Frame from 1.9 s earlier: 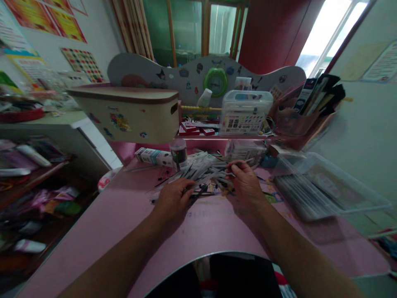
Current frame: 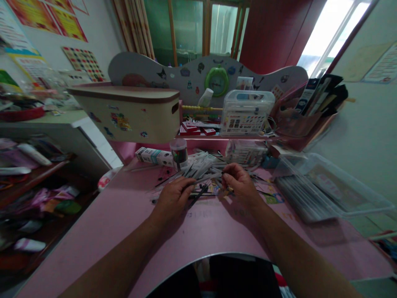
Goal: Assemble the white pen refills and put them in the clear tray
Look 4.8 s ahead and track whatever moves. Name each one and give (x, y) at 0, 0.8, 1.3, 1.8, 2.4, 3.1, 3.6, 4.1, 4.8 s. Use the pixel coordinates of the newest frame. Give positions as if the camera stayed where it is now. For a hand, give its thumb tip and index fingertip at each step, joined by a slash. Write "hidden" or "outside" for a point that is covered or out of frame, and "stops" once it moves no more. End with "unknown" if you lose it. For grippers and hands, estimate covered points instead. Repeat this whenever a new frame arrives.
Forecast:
translucent white pen barrel: (203, 178) (203, 180) (205, 181) (205, 181) (205, 182) (205, 182) (204, 181) (182, 169) (171, 171)
left hand: (193, 186)/(199, 185) (193, 186)/(199, 185) (192, 187)/(200, 186) (192, 187)/(199, 185) (193, 188)/(200, 186) (193, 188)/(200, 186) (193, 187)/(199, 186) (189, 178)/(189, 177) (180, 176)/(175, 172)
right hand: (223, 176)/(224, 173) (222, 177)/(222, 174) (221, 174)/(225, 184) (220, 175)/(225, 183) stops

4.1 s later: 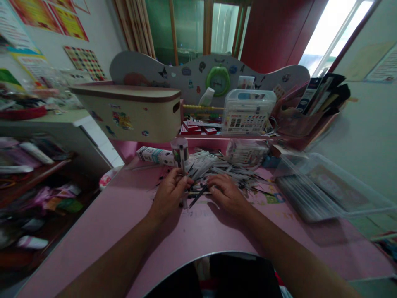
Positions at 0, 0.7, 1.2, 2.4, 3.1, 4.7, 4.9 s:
translucent white pen barrel: (183, 168) (172, 170) (180, 175) (188, 182) (190, 183) hidden hidden
left hand: (190, 177)/(189, 176) (181, 175)/(176, 171) (185, 174)/(183, 174) (190, 176)/(189, 179) (195, 180)/(193, 181) unknown

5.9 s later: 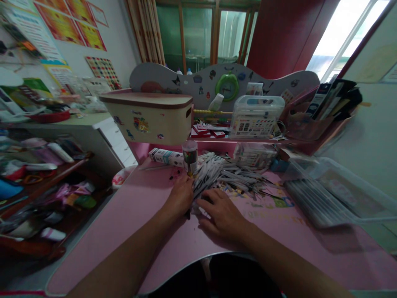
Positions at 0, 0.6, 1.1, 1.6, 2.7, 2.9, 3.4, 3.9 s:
translucent white pen barrel: hidden hidden hidden hidden (194, 167) (191, 170) (204, 174) (203, 178)
left hand: (192, 185)/(197, 184) (176, 180)/(178, 184) (171, 191)/(176, 191) (182, 187)/(188, 186) (196, 175)/(192, 169) (194, 173)/(193, 167) (199, 179)/(202, 176) (199, 183)/(204, 180)
right hand: (200, 222)/(197, 207) (200, 219)/(195, 215) (201, 218)/(197, 213) (213, 201)/(206, 202) (222, 200)/(217, 199) (216, 199)/(213, 200) (240, 175)/(235, 175) (248, 173)/(244, 174)

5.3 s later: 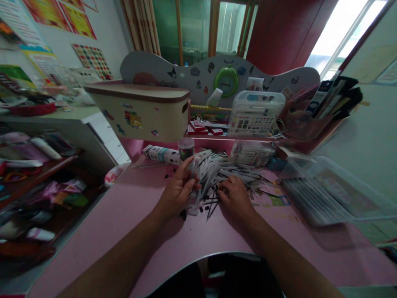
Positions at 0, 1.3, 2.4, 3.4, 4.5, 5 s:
translucent white pen barrel: (194, 174) (206, 190) (208, 190) (206, 189) (206, 184) (206, 185)
left hand: (195, 180)/(194, 158) (205, 195)/(213, 194) (206, 196)/(209, 199) (202, 193)/(205, 193) (199, 187)/(202, 186) (200, 187)/(203, 186)
right hand: (220, 190)/(218, 193) (214, 191)/(216, 188) (215, 191)/(213, 191) (218, 192)/(218, 188) (224, 181)/(225, 189) (222, 184)/(227, 194)

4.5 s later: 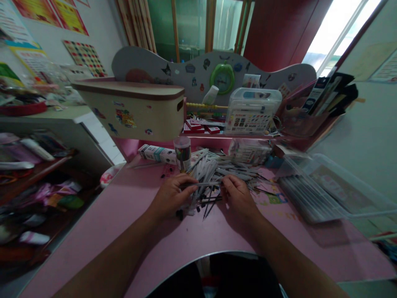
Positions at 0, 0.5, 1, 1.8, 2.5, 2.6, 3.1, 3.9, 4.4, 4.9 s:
translucent white pen barrel: (202, 184) (202, 184) (202, 186) (174, 173) (186, 177) (186, 178) (189, 180) (191, 181) (193, 183) (193, 184)
left hand: (196, 187)/(199, 185) (196, 187)/(199, 186) (196, 189)/(201, 189) (184, 172)/(180, 171) (191, 174)/(186, 175) (193, 175)/(187, 176) (195, 177)/(190, 179) (197, 178)/(191, 181) (200, 181)/(193, 183) (201, 182)/(193, 183)
right hand: (221, 180)/(222, 188) (219, 183)/(224, 193) (221, 180)/(225, 195) (190, 219)/(190, 219) unknown

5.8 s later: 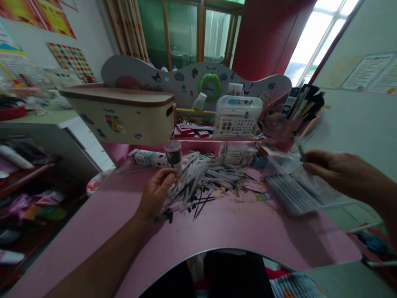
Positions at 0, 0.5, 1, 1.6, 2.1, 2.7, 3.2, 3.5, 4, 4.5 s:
translucent white pen barrel: hidden hidden hidden hidden hidden hidden hidden (182, 171) (164, 168) (168, 182)
left hand: (175, 175)/(177, 173) (168, 170)/(169, 168) (167, 170)/(168, 168) (172, 175)/(173, 176) (172, 184)/(174, 186) (177, 180)/(180, 180) (190, 182)/(187, 183) (183, 175)/(181, 180) (154, 167)/(148, 174) (161, 167)/(161, 167)
right hand: (297, 166)/(302, 167) (289, 173)/(298, 183) unknown

